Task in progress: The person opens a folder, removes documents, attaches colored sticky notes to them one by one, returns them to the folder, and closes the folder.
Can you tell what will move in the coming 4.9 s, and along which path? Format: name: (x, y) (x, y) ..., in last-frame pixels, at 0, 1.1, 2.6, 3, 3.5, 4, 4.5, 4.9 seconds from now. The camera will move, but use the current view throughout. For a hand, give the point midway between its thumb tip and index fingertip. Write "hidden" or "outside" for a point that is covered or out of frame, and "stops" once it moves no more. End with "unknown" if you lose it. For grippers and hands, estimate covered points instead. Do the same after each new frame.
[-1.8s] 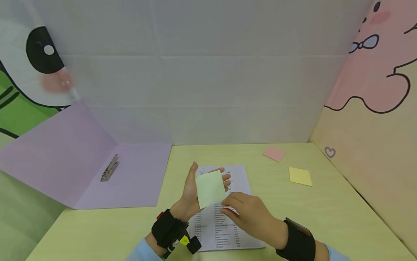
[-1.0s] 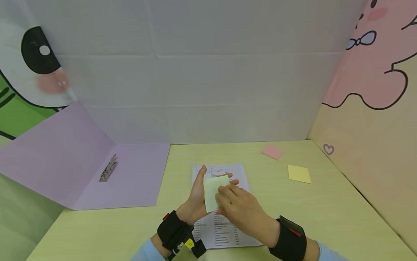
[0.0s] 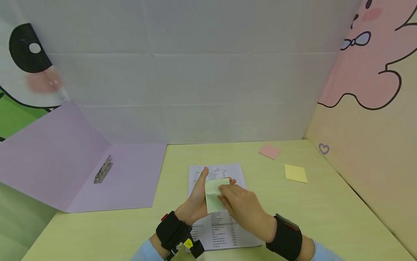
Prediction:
green sticky note pad: (216, 199) (221, 198) (225, 195) (225, 195) (227, 194) (249, 180) (260, 177) (259, 177)
single green sticky note: (216, 188) (221, 188) (235, 180) (240, 178) (254, 171) (269, 171) (274, 174) (271, 175)
left hand: (214, 172) (218, 187) (218, 186) (218, 186) (221, 184) (241, 176) (242, 170) (248, 167)
right hand: (214, 195) (222, 191) (236, 184) (242, 182) (256, 177) (271, 177) stops

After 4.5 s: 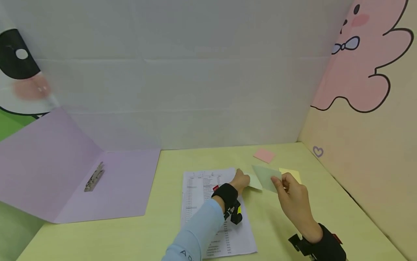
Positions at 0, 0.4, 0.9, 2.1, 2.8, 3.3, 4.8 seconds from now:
single green sticky note: (267, 178) (265, 180) (248, 187) (216, 206) (195, 190) (193, 187) (193, 187)
left hand: (237, 174) (243, 172) (229, 180) (198, 198) (180, 184) (178, 183) (178, 180)
right hand: (268, 182) (265, 183) (251, 190) (222, 194) (195, 180) stops

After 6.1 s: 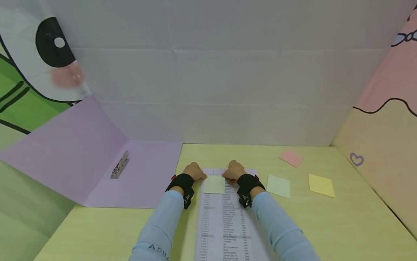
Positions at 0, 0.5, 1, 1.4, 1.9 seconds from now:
right hand: (220, 173) (217, 174) (215, 177) (215, 180) (224, 169)

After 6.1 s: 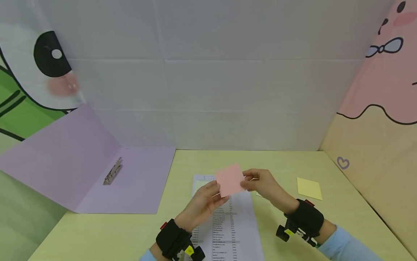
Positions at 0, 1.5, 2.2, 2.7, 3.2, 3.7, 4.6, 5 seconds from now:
pink sticky note pad: (231, 181) (212, 186) (216, 193) (217, 193) (221, 191) (221, 197) (221, 210) (222, 211)
single pink sticky note: hidden hidden hidden hidden hidden (223, 186) (221, 193) (220, 196)
left hand: (216, 181) (205, 164) (214, 171) (215, 172) (218, 171) (220, 173) (217, 191) (223, 194)

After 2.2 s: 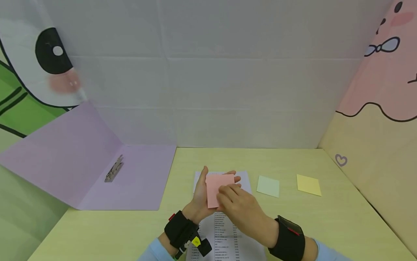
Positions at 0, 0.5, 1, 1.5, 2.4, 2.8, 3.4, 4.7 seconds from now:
pink sticky note pad: (219, 188) (220, 189) (224, 187) (224, 193) (224, 205) (224, 207) (224, 205) (230, 198)
single pink sticky note: hidden hidden hidden (226, 182) (223, 189) (223, 191) (232, 187) (236, 181)
left hand: (216, 168) (218, 169) (220, 167) (222, 169) (219, 187) (225, 190) (229, 192) (221, 189)
right hand: (213, 201) (213, 200) (217, 197) (223, 194) (226, 197) (225, 198) (221, 197) (234, 184)

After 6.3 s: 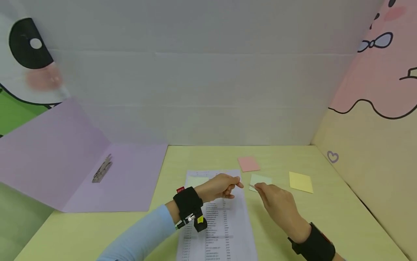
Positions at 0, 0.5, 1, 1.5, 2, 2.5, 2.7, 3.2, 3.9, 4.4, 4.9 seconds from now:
single pink sticky note: (254, 187) (243, 193) (240, 210) (227, 222) (220, 216) stops
left hand: (236, 183) (231, 194) (220, 206) (208, 212) (203, 209) (202, 209) (202, 209) (202, 210) (203, 207) (200, 212) (200, 212)
right hand: (250, 189) (237, 199) (238, 193) (226, 208) (220, 203) (219, 204) (220, 205) (219, 205) (217, 205) (210, 202) (217, 201)

